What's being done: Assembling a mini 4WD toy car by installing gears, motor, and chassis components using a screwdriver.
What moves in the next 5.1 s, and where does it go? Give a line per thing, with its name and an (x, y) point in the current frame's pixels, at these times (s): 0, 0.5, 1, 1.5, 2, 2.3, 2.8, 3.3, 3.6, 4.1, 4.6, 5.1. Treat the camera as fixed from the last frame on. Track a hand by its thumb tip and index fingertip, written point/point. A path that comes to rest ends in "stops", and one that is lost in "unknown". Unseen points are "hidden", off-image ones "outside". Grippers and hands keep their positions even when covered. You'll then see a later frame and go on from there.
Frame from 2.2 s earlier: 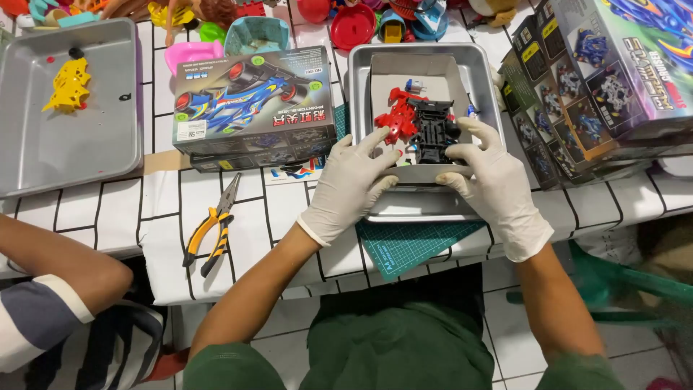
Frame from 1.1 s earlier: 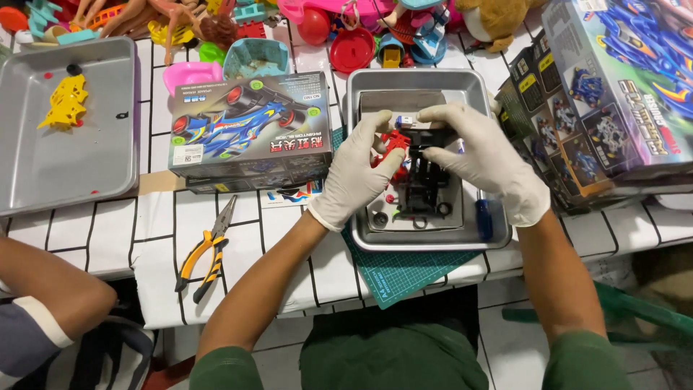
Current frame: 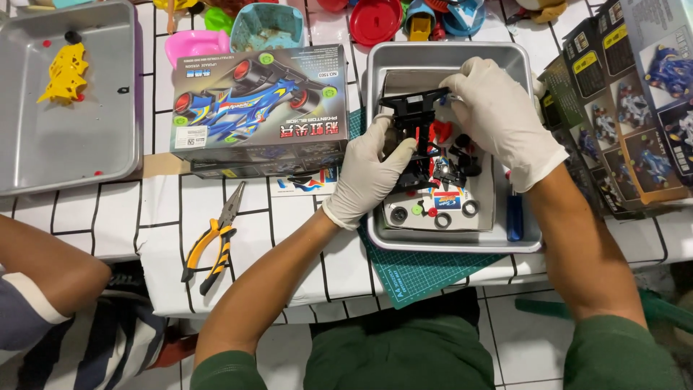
black toy car chassis: (413, 139) (412, 136) (409, 142) (414, 147) (411, 146) (417, 146) (421, 150) (417, 156) (415, 154) (419, 156) (416, 156) (419, 174)
small silver and blue motor: (445, 100) hidden hidden hidden (452, 103) hidden hidden hidden hidden hidden (464, 96) (465, 96)
left hand: (412, 141)/(406, 126) (410, 140)/(401, 128) (410, 139)/(401, 118) (414, 142)/(408, 128) (408, 136)/(399, 130) (402, 135)/(399, 134) (404, 141)/(404, 130) (408, 144)/(403, 126) (407, 140)/(399, 113) (414, 142)/(404, 109) (422, 146)/(398, 105) (412, 147)/(402, 124)
right hand: (449, 105)/(447, 85) (452, 107)/(442, 104) (441, 130)/(444, 126) (460, 103)/(453, 92) (447, 114)/(450, 92) (451, 128)/(429, 133) (441, 117)/(436, 127) (444, 113)/(435, 116) (446, 122)/(440, 123) (447, 127)/(449, 113) (459, 103)/(452, 96) (461, 104)/(443, 100)

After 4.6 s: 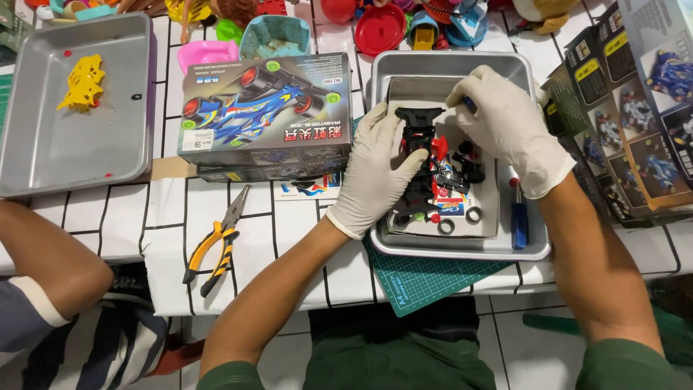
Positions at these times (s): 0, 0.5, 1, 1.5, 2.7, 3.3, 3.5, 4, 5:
black toy car chassis: (417, 158) (419, 178) (444, 185) (447, 174) (441, 126) (398, 89) (402, 90) (406, 97) (400, 106)
small silver and blue motor: (468, 105) (468, 103) (470, 110) hidden hidden (451, 119) stops
left hand: (425, 152)/(401, 112) (415, 153)/(406, 130) (433, 155)/(426, 129) (425, 151)/(434, 117) (424, 149)/(426, 109) (397, 123)/(375, 84) (403, 126)/(381, 85) (406, 134)/(383, 84) (404, 136)/(381, 84)
right hand: (463, 111)/(456, 105) (464, 112)/(446, 108) (462, 112)/(450, 109) (455, 121)/(447, 108) (481, 79)/(476, 50) (465, 160)/(473, 166) (459, 167)/(463, 169) (450, 169)/(470, 173) (439, 179)/(441, 167)

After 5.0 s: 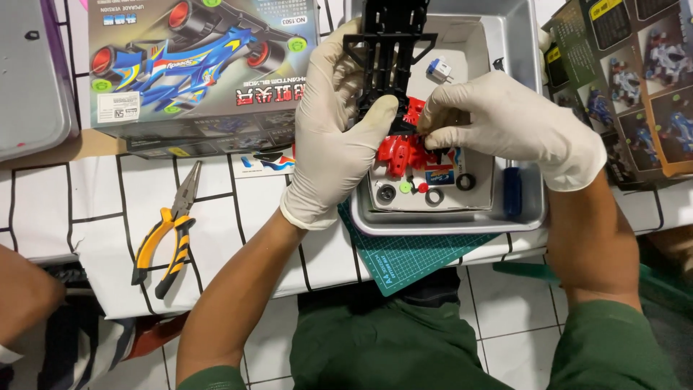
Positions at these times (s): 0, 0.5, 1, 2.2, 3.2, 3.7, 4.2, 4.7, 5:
black toy car chassis: (388, 56) (389, 55) (391, 55) (395, 65) (394, 101) stops
left hand: (394, 97)/(361, 24) (390, 97)/(365, 25) (390, 95)/(366, 26) (386, 101)/(370, 56) (390, 108)/(385, 64) (392, 108)/(385, 67) (393, 100)/(386, 83) (394, 102)/(388, 80) (392, 96)/(382, 76)
right hand: (430, 146)/(432, 132) (434, 140)/(428, 134) (455, 133)/(452, 130) (450, 87)/(453, 81) (406, 63)/(399, 63) (413, 73)/(400, 78) (411, 65)/(400, 61) (410, 65)/(406, 57) (423, 69)/(400, 66)

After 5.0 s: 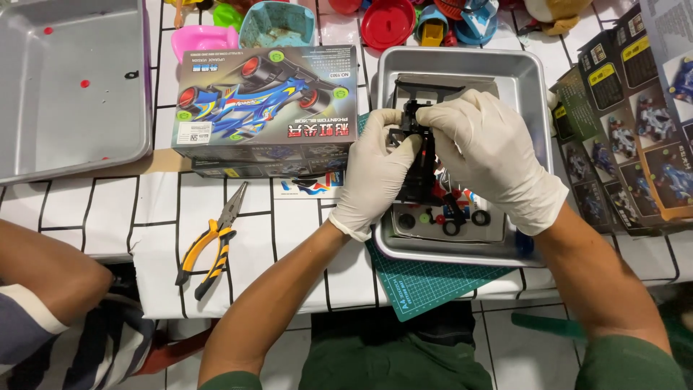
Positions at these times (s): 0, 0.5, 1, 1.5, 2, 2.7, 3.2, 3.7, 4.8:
black toy car chassis: (417, 143) (419, 143) (413, 127) (400, 115) (405, 117) (414, 123) (413, 121) (403, 119) (384, 102)
red toy car body shell: (428, 176) (428, 176) (428, 176) (428, 176) (428, 176) (428, 176) (425, 177) (456, 119) (430, 159)
left hand: (418, 136)/(410, 121) (417, 140)/(412, 120) (414, 134)/(401, 107) (392, 118)/(377, 93) (402, 124)/(388, 94) (411, 131)/(398, 99) (410, 129)/(397, 96) (395, 122)/(383, 89) (377, 110)/(358, 75)
right hand: (445, 116)/(426, 112) (456, 112)/(426, 105) (485, 98)/(486, 91) (469, 148)/(470, 143) (435, 159)/(442, 159) (455, 134)/(451, 115) (437, 172)/(433, 154) (465, 125)/(459, 111) (387, 198)/(381, 217)

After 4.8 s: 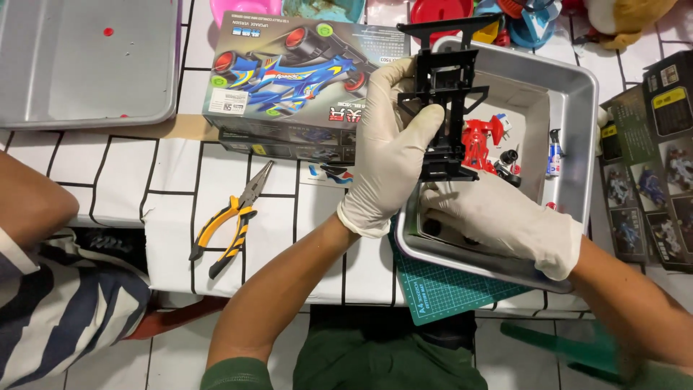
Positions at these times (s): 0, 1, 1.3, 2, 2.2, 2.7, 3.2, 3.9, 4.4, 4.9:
black toy car chassis: (444, 100) (467, 134) (462, 135) (462, 150) (460, 148) (467, 150) (467, 148) (470, 152) stops
left hand: (435, 107)/(420, 66) (458, 131)/(455, 97) (462, 137)/(452, 98) (474, 149)/(479, 143) (468, 146)/(475, 137) (469, 151)/(472, 142) (470, 148)/(475, 146) (461, 159)/(489, 106) stops
right hand: (421, 201)/(410, 219) (487, 156)/(481, 147) (493, 147)/(493, 137) (485, 148)/(486, 131) (472, 142)/(480, 131) (487, 136)/(484, 135) (486, 139)/(486, 131) (495, 129)/(492, 118) (507, 130)/(485, 125) (500, 130)/(479, 128)

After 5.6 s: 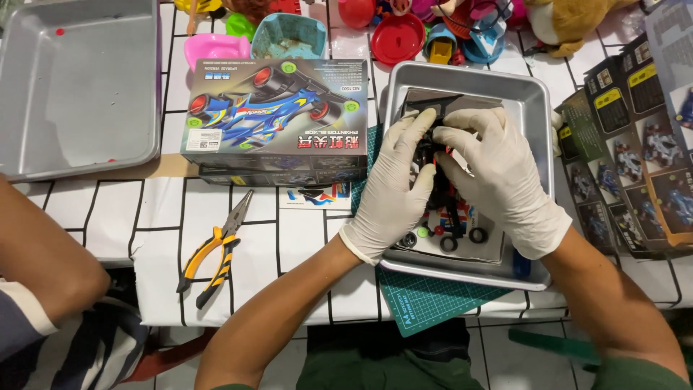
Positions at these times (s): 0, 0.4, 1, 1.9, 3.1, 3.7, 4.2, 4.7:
black toy car chassis: (435, 157) (436, 159) (433, 161) (437, 156) (431, 160) (434, 164) (416, 141) (417, 140)
left hand: (424, 165)/(431, 112) (426, 168)/(435, 115) (424, 167)/(437, 117) (429, 169)/(441, 117) (429, 163)/(431, 123) (429, 160)/(431, 119) (412, 158)/(404, 100) (410, 156)/(399, 99)
right hand: (445, 147)/(442, 127) (447, 146)/(446, 129) (449, 149)/(446, 135) (451, 148)/(448, 133) (444, 151)/(444, 134) (451, 151)/(455, 128) (475, 150)/(470, 143) (473, 136)/(470, 120)

